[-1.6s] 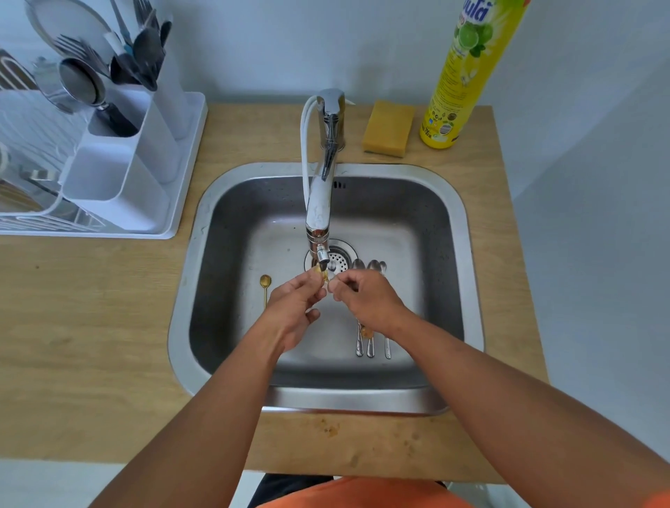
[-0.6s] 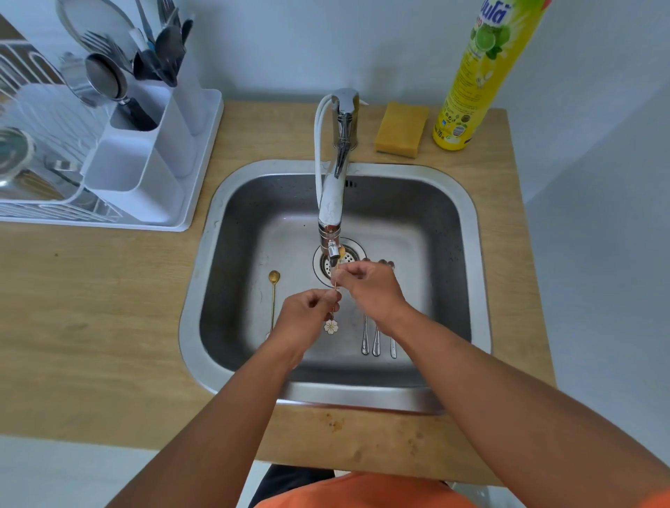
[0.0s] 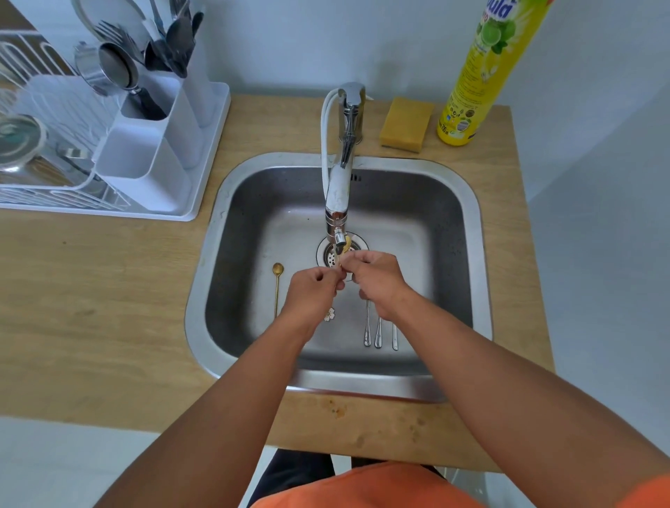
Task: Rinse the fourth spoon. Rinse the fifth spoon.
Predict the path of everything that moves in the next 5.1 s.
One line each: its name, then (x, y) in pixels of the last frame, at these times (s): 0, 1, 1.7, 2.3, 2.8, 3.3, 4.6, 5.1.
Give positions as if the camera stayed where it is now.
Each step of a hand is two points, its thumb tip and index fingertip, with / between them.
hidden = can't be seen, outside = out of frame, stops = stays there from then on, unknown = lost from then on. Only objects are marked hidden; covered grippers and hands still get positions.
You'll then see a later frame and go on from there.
gold spoon with flower end: (338, 279) (336, 277) (333, 286) (337, 290) (345, 291) (354, 288) (400, 294) (403, 288)
gold spoon with flower end: (276, 296) (276, 296) (276, 296) (276, 296) (276, 296) (276, 296) (304, 299) (341, 290)
left hand: (338, 268)/(346, 280) (338, 274)/(338, 283) (338, 265)/(341, 278) (330, 292)/(336, 302) (345, 304)/(347, 313) (351, 302)/(351, 312) (302, 299)/(299, 311) (342, 286)/(336, 304)
right hand: (343, 262)/(339, 263) (346, 252)/(340, 254) (337, 260)/(333, 265) (331, 282)/(328, 288) (347, 268)/(342, 273) (354, 286)/(349, 290) (393, 278)/(390, 286) (338, 277)/(340, 280)

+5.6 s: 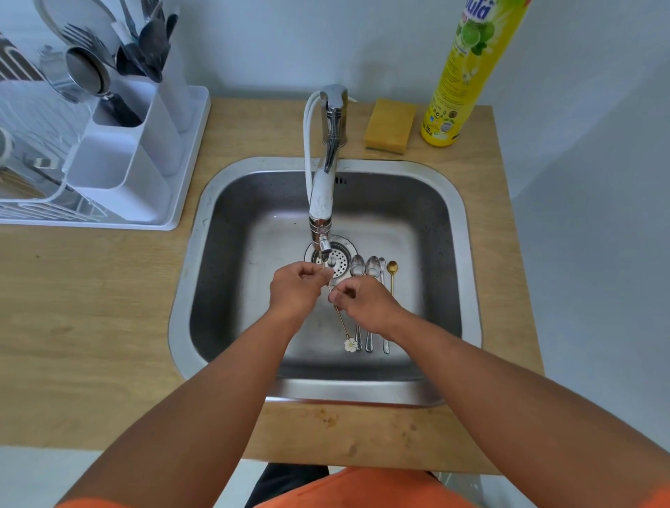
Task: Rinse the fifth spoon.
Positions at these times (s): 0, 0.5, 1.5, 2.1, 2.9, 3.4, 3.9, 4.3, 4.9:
gold spoon with flower end: (337, 307) (345, 304) (344, 305) (348, 308) (345, 308) (342, 301) (340, 298) (331, 292) (329, 289)
left hand: (330, 267)/(325, 271) (327, 273)/(324, 270) (318, 263)/(334, 265) (318, 264)/(334, 270) (322, 257)/(335, 273) (338, 275)/(329, 271) (309, 254)/(315, 267) (320, 282)/(331, 289) (331, 294)/(331, 308)
right hand: (331, 293)/(332, 304) (337, 288)/(338, 298) (336, 290)/(330, 302) (336, 290)/(336, 305) (340, 298)/(339, 309) (335, 290)/(332, 299) (328, 290)/(325, 292) (330, 271)/(324, 277) (330, 264)/(325, 276)

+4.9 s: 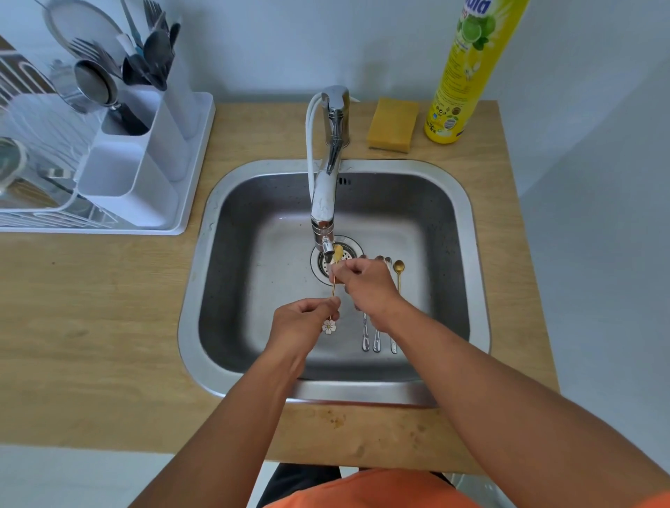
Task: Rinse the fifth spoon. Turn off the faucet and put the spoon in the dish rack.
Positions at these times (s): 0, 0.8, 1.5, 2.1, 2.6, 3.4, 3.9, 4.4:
gold spoon with flower end: (334, 290) (335, 282) (334, 288) (339, 291) (405, 295) stops
left hand: (336, 295)/(337, 309) (329, 300)/(331, 307) (330, 308)/(332, 316) (336, 309)/(338, 318) (326, 317)/(323, 326) (266, 196)/(269, 211) (306, 109)/(345, 97) (281, 225)/(281, 211)
right hand: (335, 265)/(330, 277) (339, 258)/(332, 270) (336, 266)/(332, 271) (339, 288)/(336, 295) (415, 295)/(407, 298) (412, 305)/(413, 298) (409, 309)/(411, 302) (395, 303)/(397, 302)

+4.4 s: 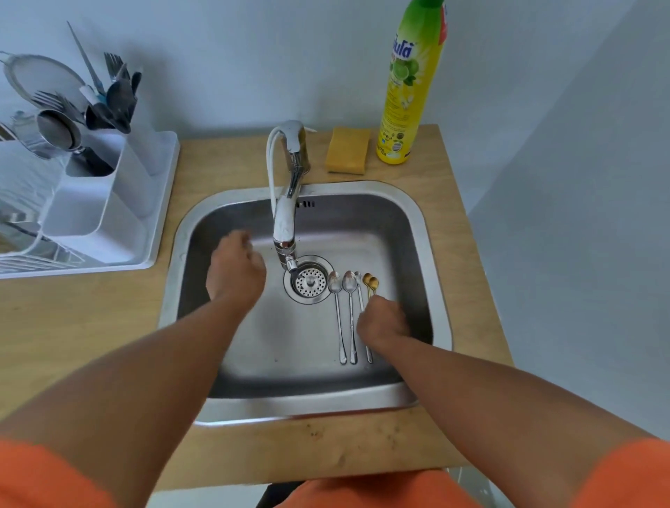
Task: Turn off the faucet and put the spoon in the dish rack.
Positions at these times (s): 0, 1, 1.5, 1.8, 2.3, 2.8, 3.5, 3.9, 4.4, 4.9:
long silver spoon: (339, 317) (339, 321) (283, 321) (207, 281) outside outside (29, 236) stops
long silver spoon: (352, 317) (355, 314) (344, 318) (338, 326) (259, 331) (117, 251) (16, 139) (91, 215) (65, 232) (65, 232)
left hand: (250, 250)/(249, 236) (337, 317)/(329, 327) (281, 310)/(278, 324) (211, 277)/(210, 291) outside (4, 190)/(16, 203) (92, 253)/(87, 269) (162, 304)/(158, 314) (210, 301)/(205, 313) (310, 308)/(307, 319)
right hand: (367, 314)/(369, 313) (354, 315)/(361, 319) (347, 314)/(355, 315) (342, 322)/(351, 323) (276, 328)/(280, 331) (156, 255)/(163, 258) (60, 151)/(64, 160) (107, 209)/(109, 225) (268, 302)/(268, 310) (368, 305)/(366, 313)

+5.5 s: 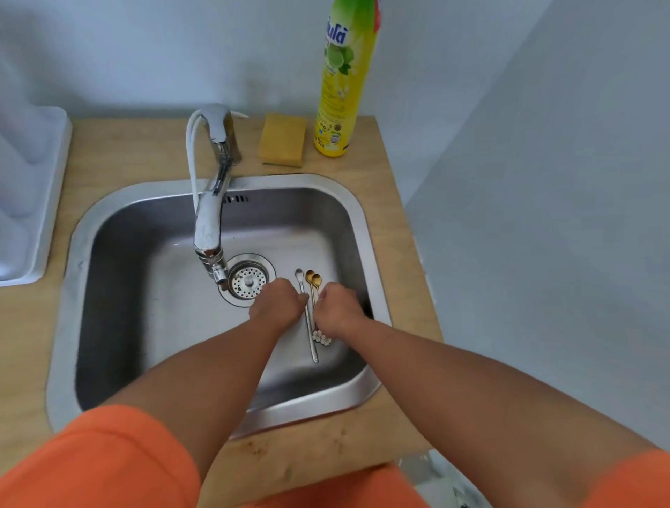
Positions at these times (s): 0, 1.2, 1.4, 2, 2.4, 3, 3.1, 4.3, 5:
gold spoon with flower end: (313, 305) (295, 311) (252, 324) (62, 276) outside outside outside outside outside
gold spoon with flower end: (319, 304) (319, 304) (319, 304) (319, 304) (319, 304) (319, 304) (319, 304) (319, 304) (312, 316)
thin silver spoon with tiny bowl: (308, 316) (156, 325) (10, 317) outside outside stops
left hand: (305, 294)/(295, 306) (138, 298)/(139, 313) outside outside outside outside outside (12, 355)/outside (11, 353)/(1, 310)
right hand: (321, 300)/(324, 299) (300, 302)/(304, 307) (254, 314)/(259, 307) (62, 264)/(78, 266) outside outside outside (299, 318)/(304, 319) (319, 316)/(325, 316)

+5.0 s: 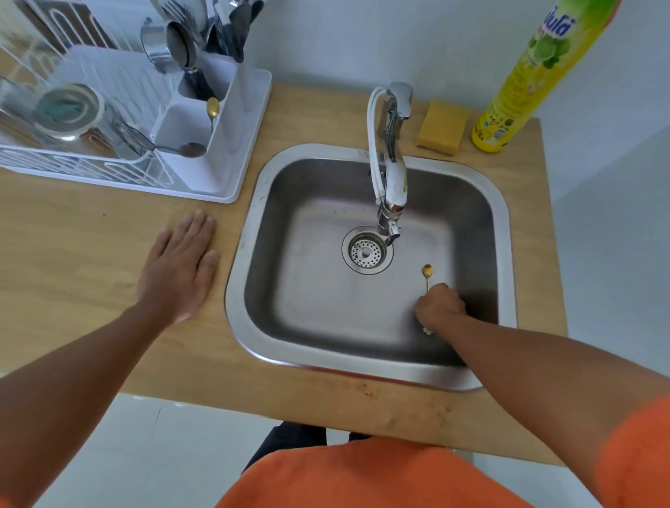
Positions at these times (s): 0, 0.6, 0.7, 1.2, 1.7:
gold spoon with flower end: (427, 299) (300, 259) (277, 241) (182, 61) (164, 72)
right hand: (427, 302)/(431, 304) (300, 262)/(309, 264) (280, 247)/(290, 250) (188, 83)/(206, 93) (180, 88)/(187, 97)

